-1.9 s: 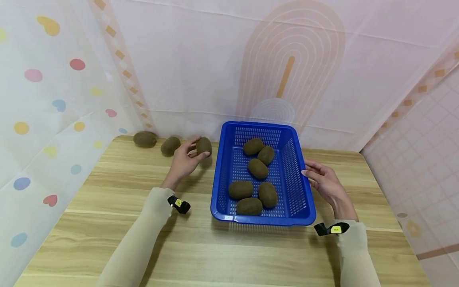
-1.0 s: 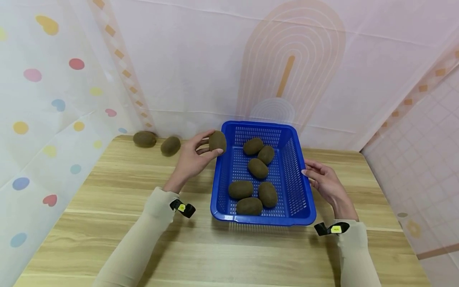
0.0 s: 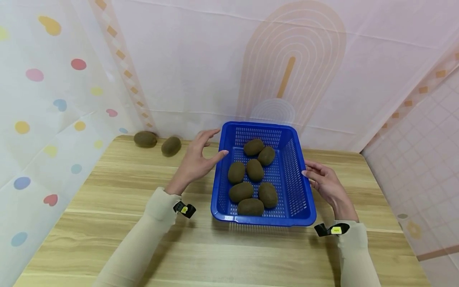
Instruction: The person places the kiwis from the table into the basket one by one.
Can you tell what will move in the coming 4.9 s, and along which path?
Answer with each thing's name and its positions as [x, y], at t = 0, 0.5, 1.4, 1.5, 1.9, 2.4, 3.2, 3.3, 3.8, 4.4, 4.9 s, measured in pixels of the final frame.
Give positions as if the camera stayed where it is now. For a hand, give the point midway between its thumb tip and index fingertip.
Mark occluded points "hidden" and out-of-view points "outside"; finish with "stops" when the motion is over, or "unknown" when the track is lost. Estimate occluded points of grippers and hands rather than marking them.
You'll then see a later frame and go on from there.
brown kiwi: [171, 146] [171, 146] [171, 146] [171, 146] [173, 143] [173, 144] [182, 142] [183, 142] [192, 141] [203, 139] hidden
left hand: [214, 141] [201, 142] [177, 139] [175, 139] [168, 139] [167, 141] [177, 139] [178, 139] [188, 138] [201, 136] unknown

